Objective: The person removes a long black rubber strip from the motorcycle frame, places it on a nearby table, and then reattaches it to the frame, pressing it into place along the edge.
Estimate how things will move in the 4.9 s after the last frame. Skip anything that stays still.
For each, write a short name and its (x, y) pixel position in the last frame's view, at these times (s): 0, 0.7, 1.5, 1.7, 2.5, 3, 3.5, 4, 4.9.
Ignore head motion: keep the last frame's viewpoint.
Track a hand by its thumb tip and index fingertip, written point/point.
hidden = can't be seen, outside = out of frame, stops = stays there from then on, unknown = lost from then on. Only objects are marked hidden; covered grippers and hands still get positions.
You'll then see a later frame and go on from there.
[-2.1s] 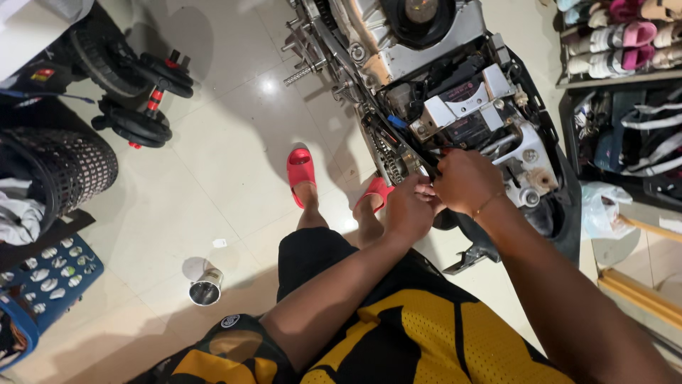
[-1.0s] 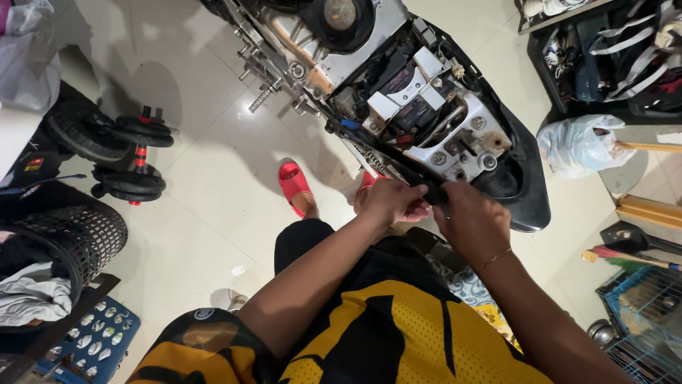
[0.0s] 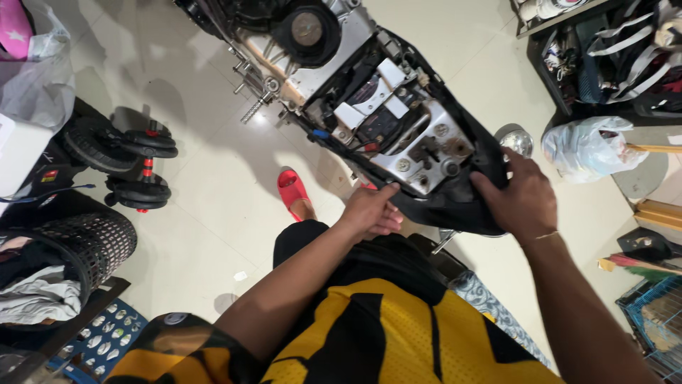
right hand: (474, 177)/(509, 148) (470, 172)/(496, 134) (470, 163)/(494, 133) stops

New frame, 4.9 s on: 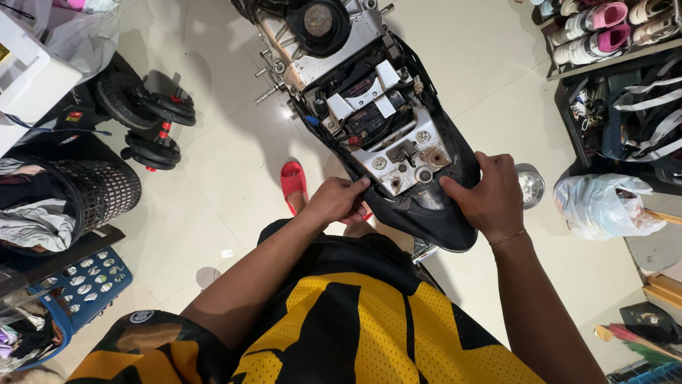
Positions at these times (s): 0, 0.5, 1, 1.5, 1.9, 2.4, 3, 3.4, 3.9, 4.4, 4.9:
black plastic motorcycle tail fairing: (430, 205) (429, 204) (428, 205) (428, 206) (437, 207) (432, 200) (433, 201) (437, 200) (437, 198) (439, 197) (443, 213)
left hand: (366, 178)/(361, 204) (365, 178)/(358, 204) (364, 178)/(357, 205) (357, 169)/(357, 203) (353, 164)/(350, 183) (353, 163)/(351, 176) (358, 165)/(357, 176) (361, 165)/(360, 171) (355, 166)/(359, 172) (353, 154)/(354, 175) (342, 168)/(348, 185)
right hand: (443, 184)/(477, 158) (443, 196)/(477, 161) (444, 188)/(476, 159) (442, 187)/(477, 160) (417, 211)/(445, 172) (455, 206)/(484, 215) (494, 212)/(492, 219) (498, 220)/(504, 224) (514, 220)/(504, 221) (374, 231)/(389, 198) (360, 261)/(385, 195)

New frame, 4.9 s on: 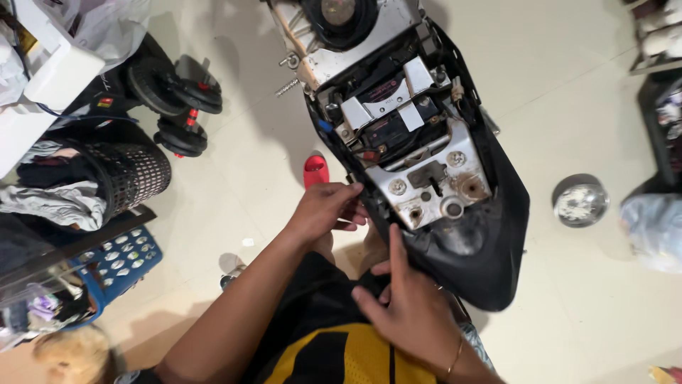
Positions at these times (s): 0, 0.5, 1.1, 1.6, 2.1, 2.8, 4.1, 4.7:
black plastic motorcycle tail fairing: (462, 250) (462, 224) (458, 224) (459, 223) (460, 224) (453, 234) (432, 250) (432, 250)
left hand: (355, 184)/(360, 202) (347, 188)/(355, 211) (341, 197)/(349, 221) (344, 198)/(348, 224) (347, 191)/(350, 222) (363, 238)/(363, 247) (368, 207)/(369, 216) (285, 220)/(298, 217)
right hand: (358, 296)/(396, 223) (377, 310)/(376, 254) (392, 304)/(377, 273) (379, 318)/(370, 293) (386, 312)/(373, 291) (406, 315)/(392, 295) (384, 258)/(384, 242) (378, 250)/(384, 220)

